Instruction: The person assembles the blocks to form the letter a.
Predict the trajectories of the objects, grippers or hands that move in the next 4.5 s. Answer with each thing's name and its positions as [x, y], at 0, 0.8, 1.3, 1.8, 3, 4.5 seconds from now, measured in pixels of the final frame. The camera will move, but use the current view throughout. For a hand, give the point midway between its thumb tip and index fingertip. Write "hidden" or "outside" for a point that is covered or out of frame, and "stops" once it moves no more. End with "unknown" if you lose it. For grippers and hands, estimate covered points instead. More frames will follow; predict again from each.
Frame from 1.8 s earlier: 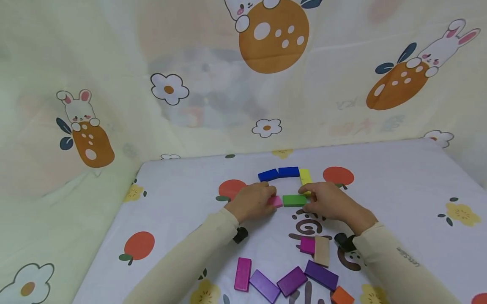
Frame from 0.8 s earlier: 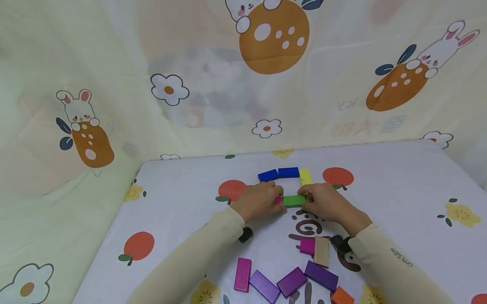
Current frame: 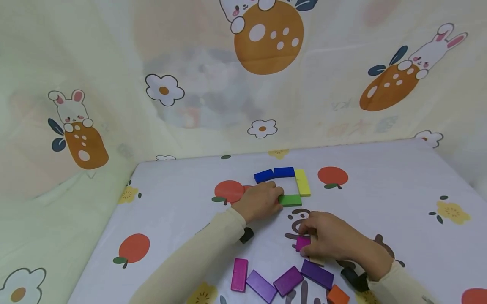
small magenta cube: [303, 243] [310, 206] [307, 202] stops
left hand: [289, 201] [287, 201] [282, 201] [278, 201] [269, 205] [287, 202]
right hand: [304, 242] [313, 207] [313, 201] [315, 201] stops

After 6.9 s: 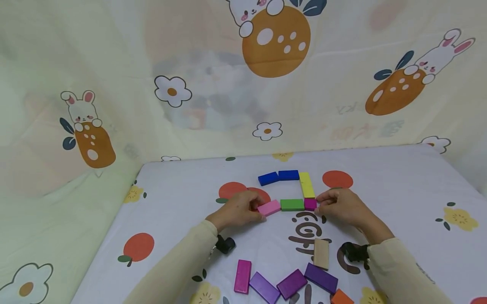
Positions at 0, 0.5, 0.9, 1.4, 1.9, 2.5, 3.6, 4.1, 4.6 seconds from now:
long magenta block: [243, 276] [243, 276] [243, 276] [242, 273] [241, 265] [253, 231] [264, 233] hidden hidden
reddish purple block: [291, 284] [291, 284] [291, 284] [291, 284] [290, 280] [287, 271] [283, 242] stops
dark violet block: [321, 278] [321, 278] [321, 278] [321, 278] [313, 269] [309, 265] [311, 253] stops
small orange block: [342, 297] [342, 297] [342, 297] [342, 297] [342, 297] [338, 298] [326, 279] stops
left hand: [272, 211] [272, 211] [271, 211] [252, 262] [251, 263] [261, 231] [280, 236] [282, 243] [282, 241]
right hand: [321, 205] [321, 205] [322, 204] [315, 233] [298, 267] [297, 269] [306, 231] [311, 244] [316, 250]

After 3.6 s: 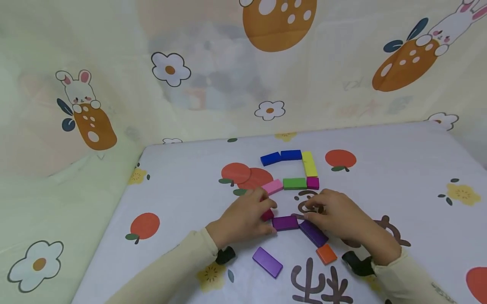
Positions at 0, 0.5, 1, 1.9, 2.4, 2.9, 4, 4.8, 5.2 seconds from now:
left hand: [282, 217] [285, 223] [285, 221] [281, 199] [293, 184] stops
right hand: [308, 212] [314, 224] [318, 229] [314, 217] [324, 187] [322, 183] [321, 187] [320, 179] [321, 179]

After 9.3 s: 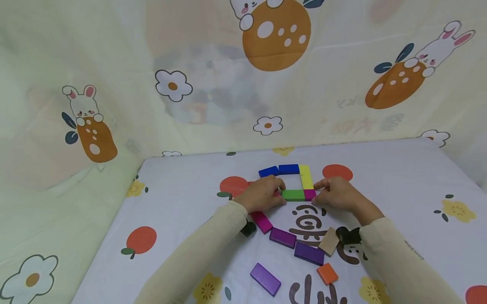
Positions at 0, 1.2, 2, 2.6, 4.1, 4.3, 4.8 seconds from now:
natural wood block: [330, 241] [330, 241] [330, 241] [323, 227] [314, 210] stops
left hand: [292, 195] [271, 202] [270, 218] [268, 216] [268, 216] [268, 216] [270, 207]
right hand: [317, 194] [325, 202] [329, 235] [326, 226] [321, 211] [320, 212] [319, 204]

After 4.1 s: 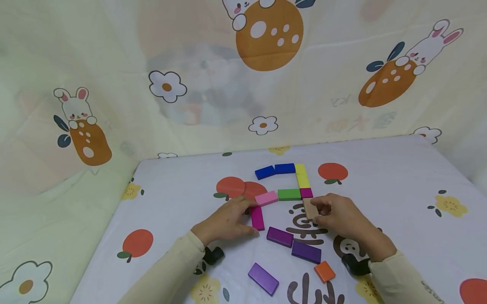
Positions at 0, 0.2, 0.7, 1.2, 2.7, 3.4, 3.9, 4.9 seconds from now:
long magenta block: [257, 219] [257, 219] [257, 219] [257, 220] [257, 218] [257, 217] [254, 214] [254, 209]
reddish purple block: [280, 236] [280, 236] [280, 236] [280, 236] [280, 236] [277, 236] [273, 233] [270, 229]
left hand: [265, 216] [265, 216] [267, 207] [274, 200] [266, 217] [266, 217] [263, 213] [262, 207]
right hand: [317, 210] [316, 210] [315, 203] [316, 198] [294, 230] [285, 237] [282, 233] [279, 228]

